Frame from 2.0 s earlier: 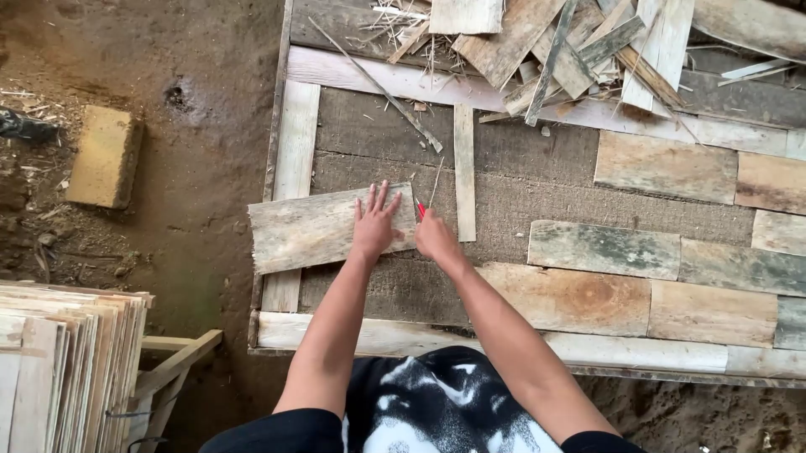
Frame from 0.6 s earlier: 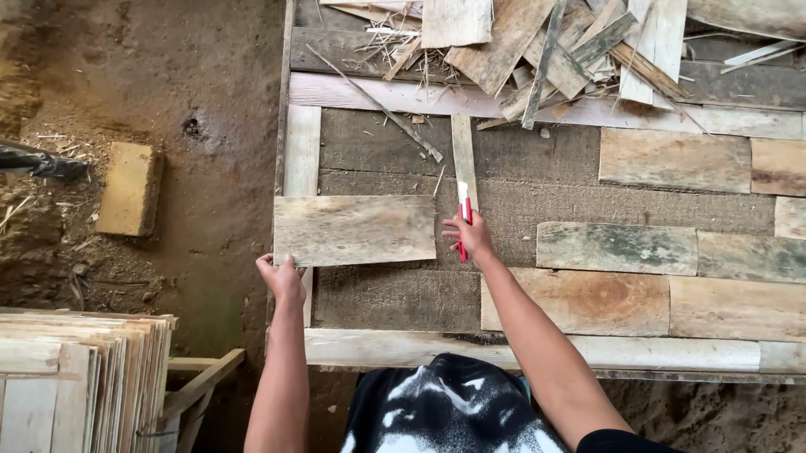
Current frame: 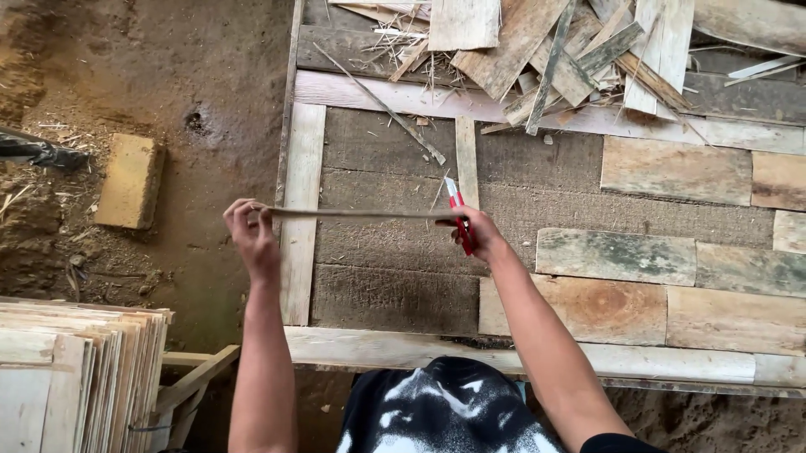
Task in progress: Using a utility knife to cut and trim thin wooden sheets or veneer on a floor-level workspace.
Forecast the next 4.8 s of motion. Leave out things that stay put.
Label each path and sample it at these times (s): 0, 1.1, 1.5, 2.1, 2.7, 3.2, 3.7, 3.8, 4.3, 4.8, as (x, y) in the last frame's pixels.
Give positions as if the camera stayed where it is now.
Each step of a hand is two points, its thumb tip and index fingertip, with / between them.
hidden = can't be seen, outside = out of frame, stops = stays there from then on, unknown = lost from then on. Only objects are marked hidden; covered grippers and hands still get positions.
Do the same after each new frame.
wide wooden veneer sheet: (359, 214) (341, 214) stops
red utility knife: (460, 216) (427, 190) (421, 192) (426, 236) (431, 222) (424, 225) (429, 263) (431, 268) (426, 226) (426, 228)
left hand: (269, 205)/(266, 204) (403, 231)/(400, 193) (404, 231)/(400, 194) (401, 227)/(398, 192) (403, 227)/(398, 192) (402, 226)/(398, 191) (400, 224)/(397, 189) stops
right hand: (449, 208)/(446, 212) (420, 205)/(430, 206) (414, 210)/(425, 207) (420, 259)/(427, 256) (427, 238)/(434, 233) (414, 245)/(423, 244) (420, 287)/(430, 277) (421, 289)/(430, 283) (417, 246)/(427, 246) (420, 251)/(427, 247)

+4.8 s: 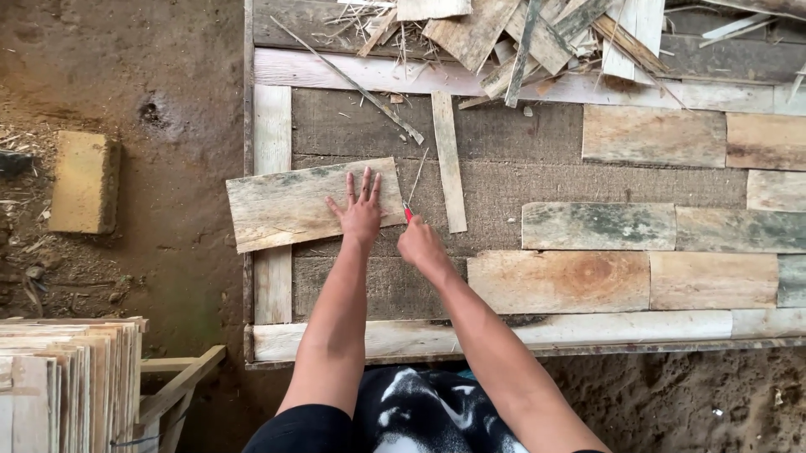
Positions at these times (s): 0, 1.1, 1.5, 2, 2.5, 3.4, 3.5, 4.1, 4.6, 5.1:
wide wooden veneer sheet: (315, 205) (318, 205) (364, 210) (431, 246) (459, 272) (422, 234) (415, 234) (380, 223) (378, 226) (377, 230)
red utility knife: (409, 216) (453, 265) (460, 253) (489, 265) (584, 262) (507, 282) (505, 290) (462, 278) (474, 214) (474, 207)
left hand: (378, 211)/(378, 177) (349, 205)/(344, 159) (375, 183)/(366, 170) (430, 208)/(416, 201) (460, 238)/(449, 228) (400, 254)/(383, 244) (391, 254)/(374, 244) (356, 239)/(348, 226) (359, 244)/(347, 240) (365, 233)/(355, 218)
right hand: (405, 241)/(412, 235) (441, 264)/(438, 263) (433, 243)/(440, 239) (464, 253)/(475, 258) (563, 247)/(565, 246) (484, 282)/(493, 278) (478, 292)/(488, 289) (440, 281)/(439, 271) (455, 226)/(466, 220) (459, 222)/(472, 216)

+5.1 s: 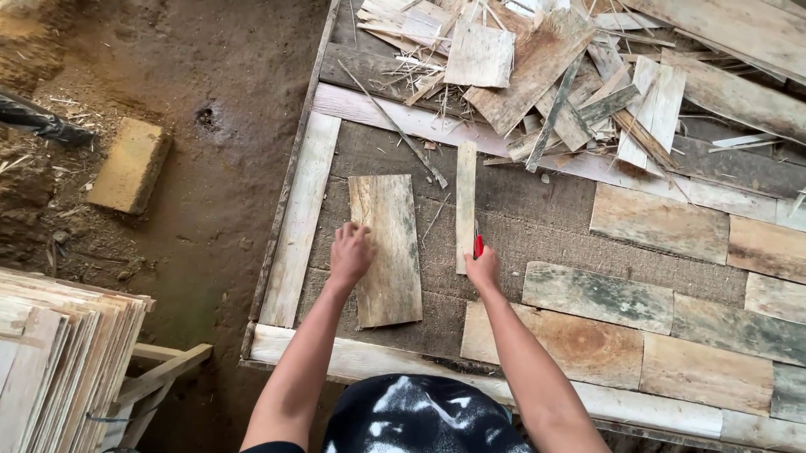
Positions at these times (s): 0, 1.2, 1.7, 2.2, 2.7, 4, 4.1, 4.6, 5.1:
red utility knife: (479, 248) (419, 257) (419, 255) (419, 257) (419, 260) (420, 273) (420, 273) (422, 268) (412, 189)
narrow pale wooden slat: (466, 208) (396, 218) (394, 216) (394, 215) (395, 216) (394, 227) stops
left hand: (374, 251)/(368, 235) (395, 229)/(398, 196) (400, 234)/(397, 195) (399, 238)/(398, 196) (400, 241)/(397, 198) (398, 249)/(403, 211) (397, 250)/(401, 211) (398, 251)/(395, 204) (398, 255)/(394, 201)
right hand: (463, 258)/(475, 255) (406, 266)/(409, 267) (402, 264)/(407, 267) (403, 266)/(408, 270) (404, 268)/(409, 272) (406, 280)/(407, 280) (407, 279)/(408, 279) (406, 271)/(410, 272) (405, 203)/(415, 202)

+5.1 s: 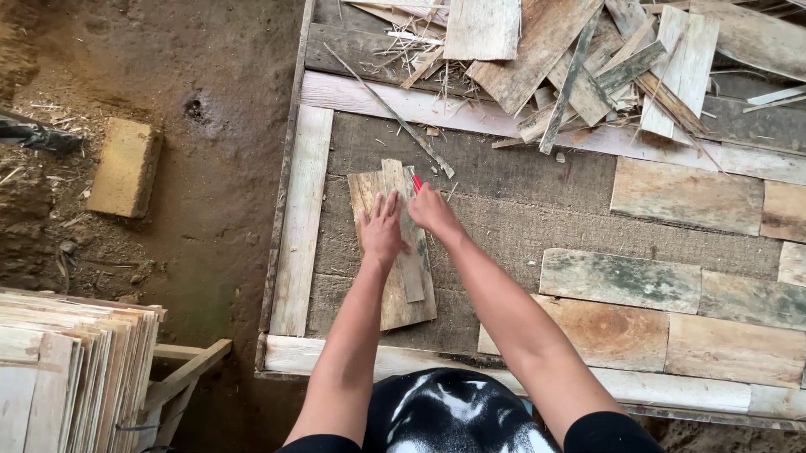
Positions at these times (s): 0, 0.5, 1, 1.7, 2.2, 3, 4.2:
red utility knife: (418, 186) (408, 181) (408, 186) (410, 204) (414, 212) (421, 200) (413, 217)
left hand: (408, 256)/(400, 199) (404, 253)/(399, 203) (405, 251)/(400, 200) (404, 248)/(398, 200) (401, 245)/(398, 198) (404, 245)/(401, 203) (391, 236)/(401, 202)
right hand: (412, 203)/(422, 199) (395, 203)/(413, 196) (392, 203)/(411, 202) (402, 228)/(413, 218) (408, 232)/(417, 232) (413, 201)/(415, 214) (404, 227)/(408, 230)

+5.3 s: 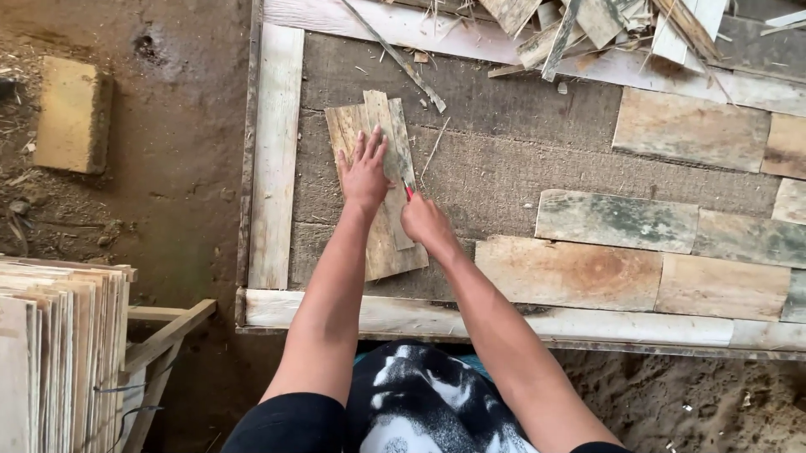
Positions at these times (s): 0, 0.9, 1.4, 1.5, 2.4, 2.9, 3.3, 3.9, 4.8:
red utility knife: (411, 195) (412, 199) (417, 223) (416, 223) (420, 247) (425, 267) (427, 268) (428, 283) (419, 230)
left hand: (393, 187)/(387, 139) (401, 204)/(394, 160) (402, 205)/(395, 158) (400, 201)/(395, 162) (403, 224)/(405, 188) (401, 221)/(404, 185) (401, 221)/(406, 184) (401, 221)/(407, 184) (372, 229)/(349, 201)
right hand: (409, 213)/(409, 220) (403, 213)/(408, 228) (413, 246)/(412, 249) (412, 245)/(413, 249) (417, 268)/(419, 268) (431, 285)/(428, 284) (425, 285)/(424, 287) (428, 296)/(430, 299) (398, 242)/(418, 239)

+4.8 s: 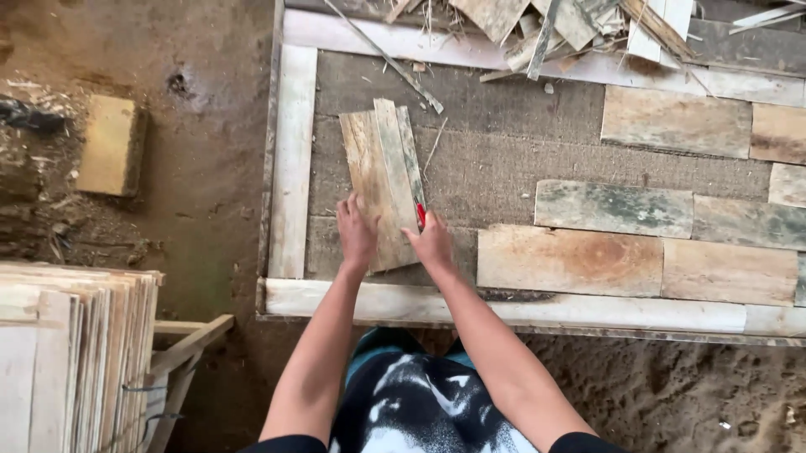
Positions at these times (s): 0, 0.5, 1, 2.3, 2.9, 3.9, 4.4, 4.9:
wide wooden veneer sheet: (383, 189) (393, 189) (429, 169) (416, 187) (396, 189) (389, 193) stops
red utility knife: (422, 218) (480, 205) (484, 196) (571, 128) (491, 169) (476, 211) (439, 198) (434, 195)
narrow pale wooden slat: (395, 167) (483, 146) (499, 143) (499, 143) (493, 144) (436, 185) (398, 165) (394, 162)
thin greenish veneer offcut: hidden hidden hidden (570, 52) (532, 97) stops
left hand: (378, 218)/(356, 193) (374, 202)/(352, 187) (394, 180)/(394, 173) (423, 203)/(393, 184) (392, 198)/(372, 184) (379, 216)/(372, 204) (380, 181)/(379, 165) (397, 169)/(384, 132)
right hand: (403, 230)/(421, 226) (473, 197)/(475, 205) (464, 183)/(469, 187) (560, 109)/(560, 116) (464, 185)/(489, 178) (456, 213)/(458, 205) (419, 196)/(421, 192) (417, 195)/(416, 193)

